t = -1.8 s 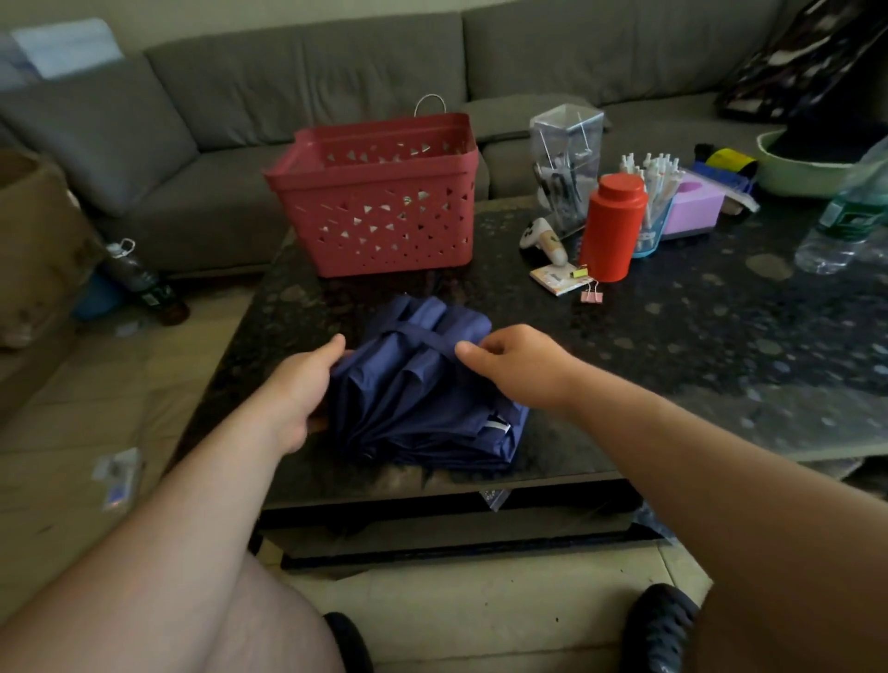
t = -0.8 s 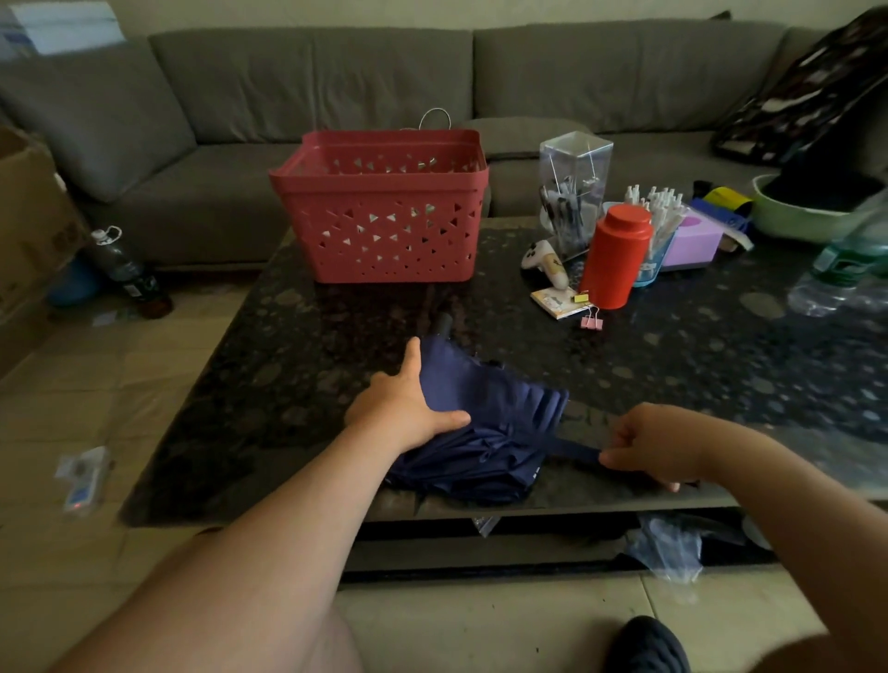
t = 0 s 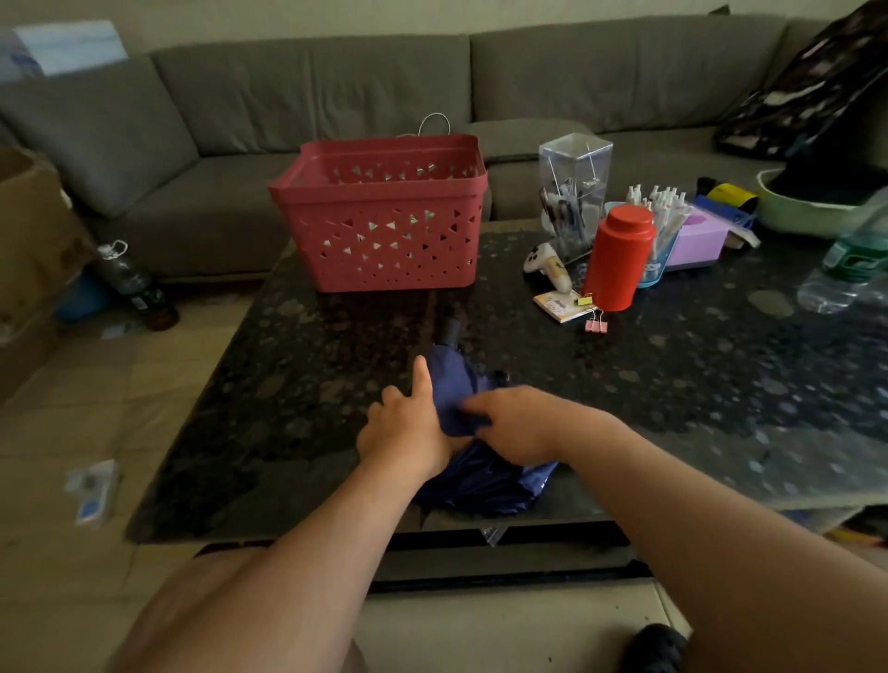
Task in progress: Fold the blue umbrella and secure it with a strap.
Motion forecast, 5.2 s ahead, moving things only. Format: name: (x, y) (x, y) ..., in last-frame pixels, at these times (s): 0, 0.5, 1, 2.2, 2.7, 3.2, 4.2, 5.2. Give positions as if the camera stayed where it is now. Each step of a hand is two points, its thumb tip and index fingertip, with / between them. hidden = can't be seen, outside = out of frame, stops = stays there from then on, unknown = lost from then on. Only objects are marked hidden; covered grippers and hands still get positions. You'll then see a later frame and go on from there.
navy blue folding umbrella: (469, 427) (468, 426) (465, 321) (452, 340) (440, 345) (456, 343) (466, 373) (470, 389)
left hand: (464, 432)/(415, 353) (468, 437)/(411, 350) (485, 368)/(423, 271) (494, 374)/(412, 265) (479, 338)/(420, 265) (463, 333)/(401, 243) (460, 399)/(487, 323) (467, 403)/(486, 338)
right hand: (476, 424)/(463, 418) (483, 443)/(465, 428) (452, 353)/(467, 324) (486, 341)/(488, 328) (502, 333)/(516, 330) (514, 322)/(516, 300) (482, 389)/(497, 351) (497, 422)/(489, 363)

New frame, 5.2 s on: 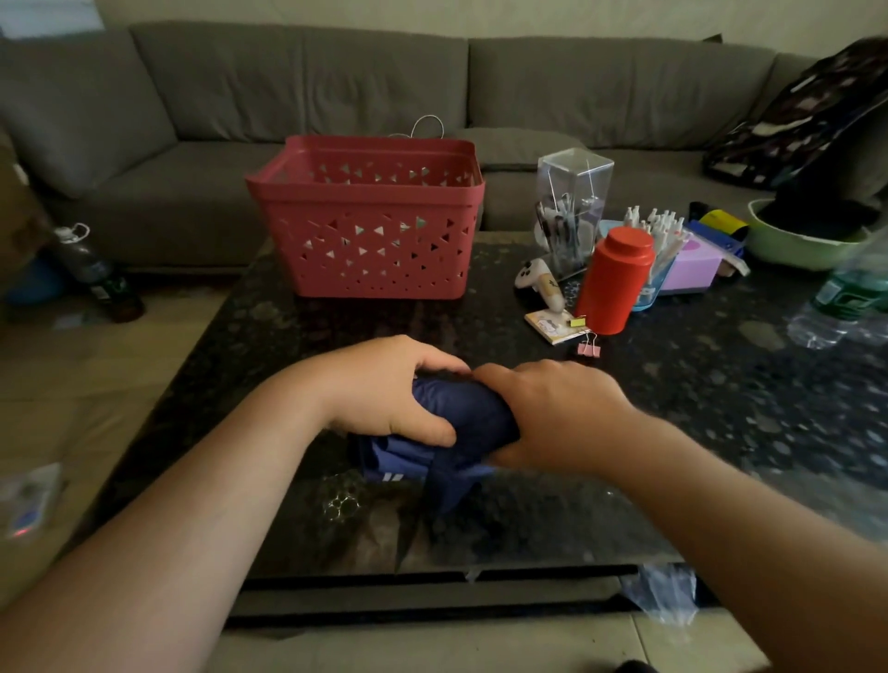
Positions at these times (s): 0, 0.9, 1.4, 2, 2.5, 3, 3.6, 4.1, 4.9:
navy blue folding umbrella: (458, 420) (481, 375) (487, 361) (480, 372) (486, 337) (529, 301) (557, 288) (520, 372) (511, 338)
left hand: (455, 439)/(478, 365) (465, 377)/(473, 335) (473, 321)/(456, 296) (459, 270)/(499, 255) (487, 277)/(492, 239) (510, 350)/(495, 294) (471, 352)/(476, 340) (482, 346)/(495, 334) (487, 334)/(477, 316)
right hand: (486, 458)/(479, 391) (491, 423)/(490, 392) (472, 408)/(509, 366) (459, 431)/(467, 425) (457, 392)/(481, 352) (508, 341)/(551, 296) (549, 338)/(577, 306) (531, 392)/(480, 417) (483, 375)/(503, 343)

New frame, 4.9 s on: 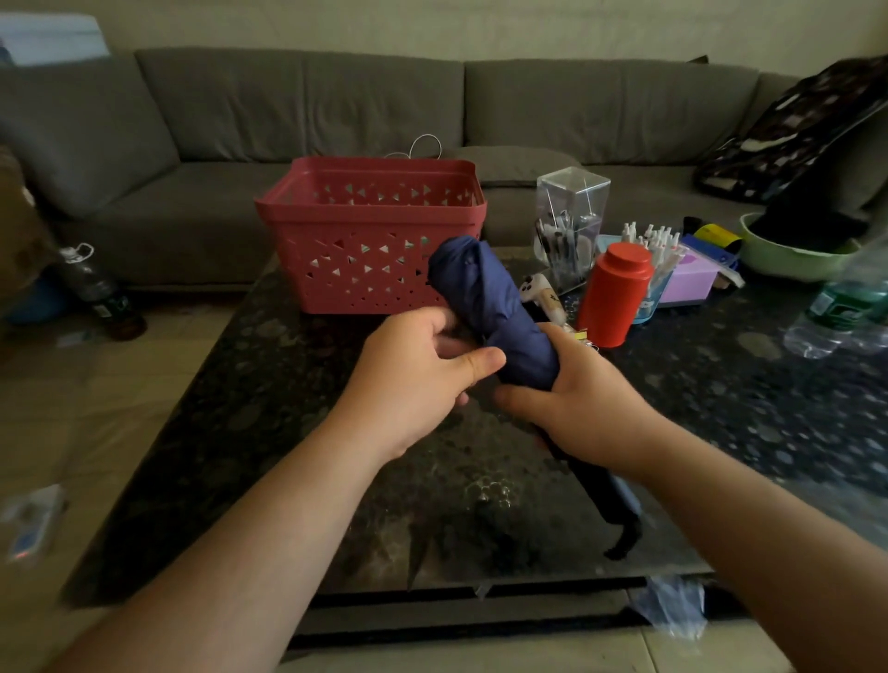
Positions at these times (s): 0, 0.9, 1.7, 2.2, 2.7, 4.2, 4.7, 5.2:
navy blue folding umbrella: (520, 354) (555, 349) (542, 349) (478, 392) (458, 394) (424, 392) (471, 346) (453, 419)
left hand: (497, 351)/(488, 333) (527, 303)/(538, 286) (514, 309)/(502, 303) (493, 283)/(472, 283) (466, 284)/(452, 276) (420, 272)/(407, 261) (458, 260)/(483, 270) (474, 295)/(515, 320)
right hand: (494, 390)/(513, 359) (553, 368)/(506, 370) (543, 385)/(495, 373) (489, 392)/(423, 422) (448, 469)/(429, 444) (404, 458)/(418, 446) (426, 399)/(463, 309) (502, 352)/(480, 340)

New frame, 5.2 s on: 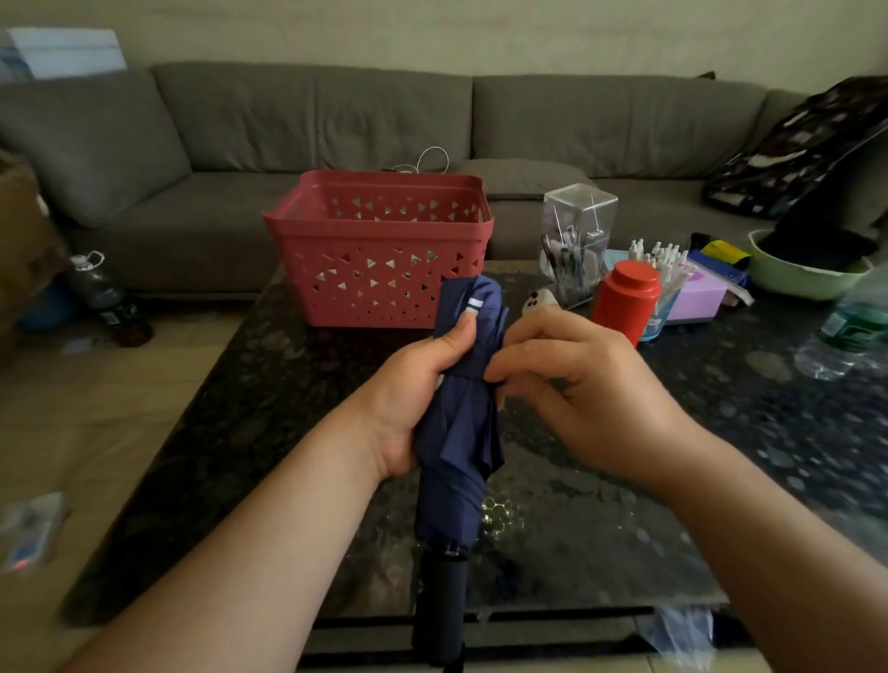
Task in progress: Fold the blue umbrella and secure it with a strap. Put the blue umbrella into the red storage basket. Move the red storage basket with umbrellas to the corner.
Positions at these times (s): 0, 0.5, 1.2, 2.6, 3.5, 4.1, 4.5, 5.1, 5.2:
navy blue folding umbrella: (458, 444) (460, 445) (465, 448) (450, 427) (450, 402) (395, 241) (380, 176) hidden hidden
left hand: (480, 318)/(522, 343) (485, 311)/(541, 340) (489, 316)/(530, 346) (471, 332)/(470, 258) (450, 286)/(405, 257) (308, 164)/(292, 184) (315, 170)/(303, 159) (289, 208)/(299, 237) (288, 204)/(295, 241)
right hand: (508, 376)/(486, 363) (546, 349)/(531, 355) (488, 374)/(490, 346) (438, 505)/(444, 478) (422, 457)/(425, 394) (489, 278)/(497, 254) (459, 185)/(462, 158) (462, 219)/(458, 239) (470, 217)/(454, 233)

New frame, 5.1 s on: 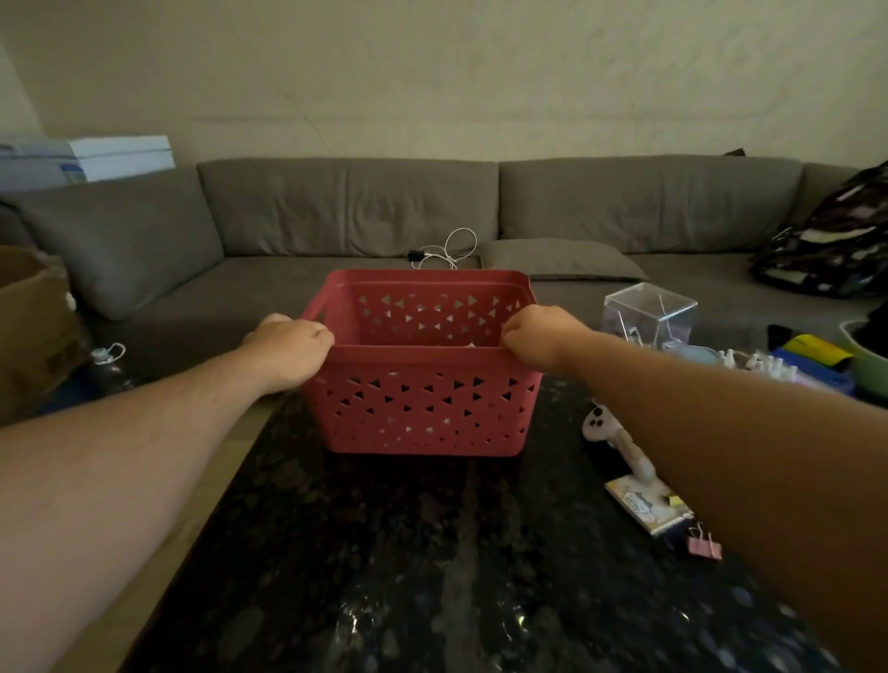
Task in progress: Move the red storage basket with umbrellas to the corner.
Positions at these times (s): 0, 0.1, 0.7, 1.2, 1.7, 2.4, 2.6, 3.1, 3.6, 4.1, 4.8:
navy blue folding umbrella: hidden hidden hidden outside (319, 639) outside outside (482, 501) (476, 457) outside hidden
red perforated storage basket: (422, 364) (423, 363) (422, 388) outside (450, 631) outside outside (483, 508) (470, 445) (189, 49) hidden
left hand: (313, 326)/(323, 356) (312, 324)/(317, 361) (303, 370)/(302, 387) outside (172, 609)/(211, 583) (269, 524)/(279, 520) outside/(332, 642) (364, 422)/(388, 409) (344, 422)/(325, 451) outside unknown
right hand: (515, 336)/(510, 357) (525, 335)/(504, 350) (523, 380)/(543, 386) outside (682, 554)/(676, 516) outside outside (614, 444)/(594, 451) (629, 448)/(619, 455) outside/(550, 9) unknown

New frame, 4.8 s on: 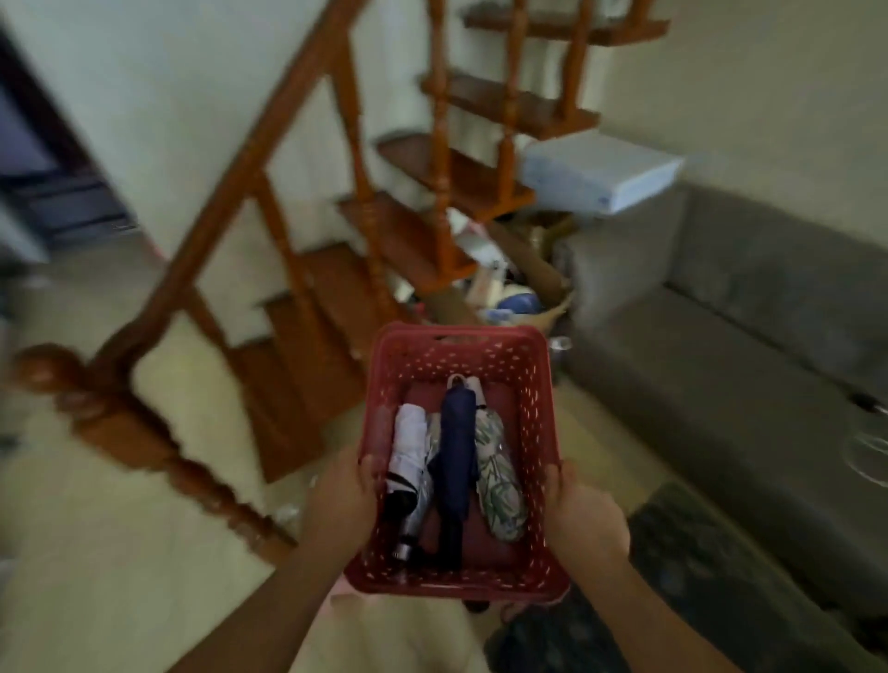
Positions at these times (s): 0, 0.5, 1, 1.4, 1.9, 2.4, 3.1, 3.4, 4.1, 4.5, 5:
navy blue folding umbrella: (455, 465) (53, 604) outside outside outside outside outside outside outside outside outside
red perforated storage basket: (458, 462) (35, 602) outside outside outside outside outside outside outside outside outside
left hand: (366, 457)/(366, 472) outside outside outside outside outside outside outside outside outside outside
right hand: (551, 465)/(549, 485) (153, 496)/(172, 517) outside outside outside outside outside outside outside outside outside

